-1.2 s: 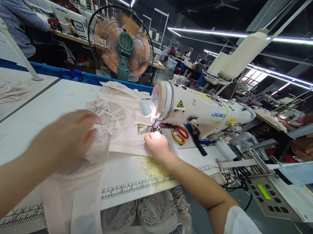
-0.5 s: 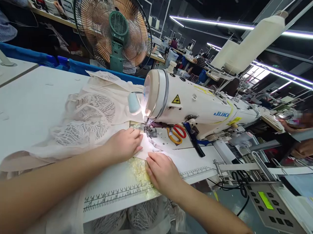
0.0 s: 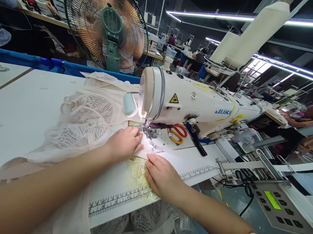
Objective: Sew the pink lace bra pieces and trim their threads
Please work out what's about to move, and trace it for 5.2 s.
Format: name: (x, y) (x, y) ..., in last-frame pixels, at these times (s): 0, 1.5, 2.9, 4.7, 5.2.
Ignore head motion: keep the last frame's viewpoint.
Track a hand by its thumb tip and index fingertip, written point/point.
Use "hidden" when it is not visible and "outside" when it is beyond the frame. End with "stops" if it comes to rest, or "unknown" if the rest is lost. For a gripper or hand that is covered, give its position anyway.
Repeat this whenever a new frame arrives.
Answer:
pink lace bra: (81, 146) (91, 135) (88, 136) (87, 171) (80, 174)
left hand: (141, 144)/(139, 139) (136, 146)/(140, 144) (55, 139)/(68, 128) unknown
right hand: (148, 174)/(143, 165) (146, 167)/(140, 165) (116, 218)/(114, 221) (164, 179)/(165, 179) (155, 165)/(155, 167)

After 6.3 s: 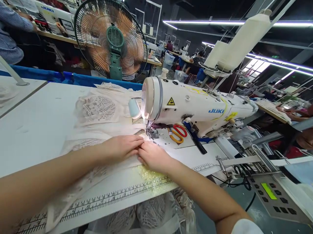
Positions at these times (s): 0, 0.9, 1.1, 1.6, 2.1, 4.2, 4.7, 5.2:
pink lace bra: (98, 136) (98, 134) (99, 134) (98, 132) (97, 131) (107, 98) stops
pink lace bra: (137, 218) (137, 218) (137, 218) (137, 218) (137, 218) (140, 223) (126, 224) (84, 163)
left hand: (137, 147)/(142, 143) (142, 143)/(143, 138) (143, 142)/(144, 138) (143, 142)/(145, 138) (143, 138)/(144, 134) unknown
right hand: (136, 159)/(136, 153) (151, 160)/(147, 158) (151, 159)/(147, 158) (152, 159)/(148, 158) (151, 158)/(147, 155) (168, 230)/(170, 232) (164, 233)/(156, 197) (150, 149)/(149, 152)

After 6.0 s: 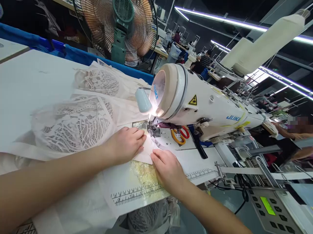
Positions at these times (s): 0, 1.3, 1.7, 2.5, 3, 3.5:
pink lace bra: (73, 151) (79, 142) (84, 142) (89, 137) (91, 129) (90, 139)
left hand: (141, 145)/(142, 139) (143, 145)/(144, 148) (142, 148)/(145, 147) (142, 144)/(146, 142) (139, 135)/(142, 135) (124, 138)/(131, 134)
right hand: (156, 162)/(149, 155) (153, 160)/(148, 154) (150, 163)/(145, 157) (152, 165)/(146, 161) (152, 165)/(146, 161) (101, 230)/(109, 200)

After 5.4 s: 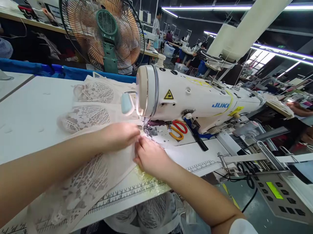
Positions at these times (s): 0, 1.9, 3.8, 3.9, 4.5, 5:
pink lace bra: (93, 153) (94, 134) (87, 106) stops
pink lace bra: (139, 215) (139, 215) (147, 233) outside (92, 190) (86, 176)
left hand: (138, 134)/(137, 136) (142, 153)/(140, 156) unknown
right hand: (134, 159)/(135, 143) (143, 156)/(142, 148) outside unknown

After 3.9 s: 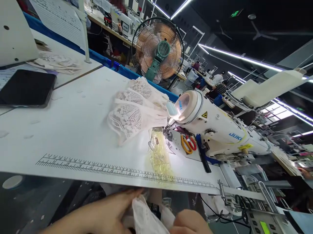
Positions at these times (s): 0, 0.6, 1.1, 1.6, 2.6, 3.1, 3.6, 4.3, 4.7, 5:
pink lace bra: (147, 218) (123, 157) (118, 147) (122, 138) (126, 132) (125, 133) (125, 131) (125, 130) (130, 129) (130, 130)
left hand: outside/(152, 196) (110, 137)/(116, 133) (152, 155)/(155, 154) (159, 146)/(160, 139) (161, 144)/(161, 137) (163, 142)/(160, 138) (162, 141)/(160, 137) (154, 141)/(159, 145) (159, 142)/(162, 143) (154, 139)/(158, 142)

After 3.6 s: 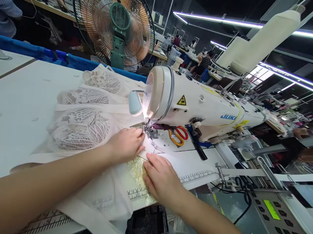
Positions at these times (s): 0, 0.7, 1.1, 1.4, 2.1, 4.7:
pink lace bra: (83, 151) (80, 153) (85, 150) (86, 150) (89, 148) (92, 141)
left hand: (142, 146)/(141, 140) (130, 151)/(140, 152) (136, 151)/(143, 149) (130, 147)/(139, 148) (127, 143)/(139, 145) (139, 122)/(137, 126)
right hand: (146, 177)/(142, 165) (139, 171)/(138, 158) (141, 166)/(140, 155) (152, 160)/(148, 154) (156, 158)/(151, 155) (131, 156)/(128, 146)

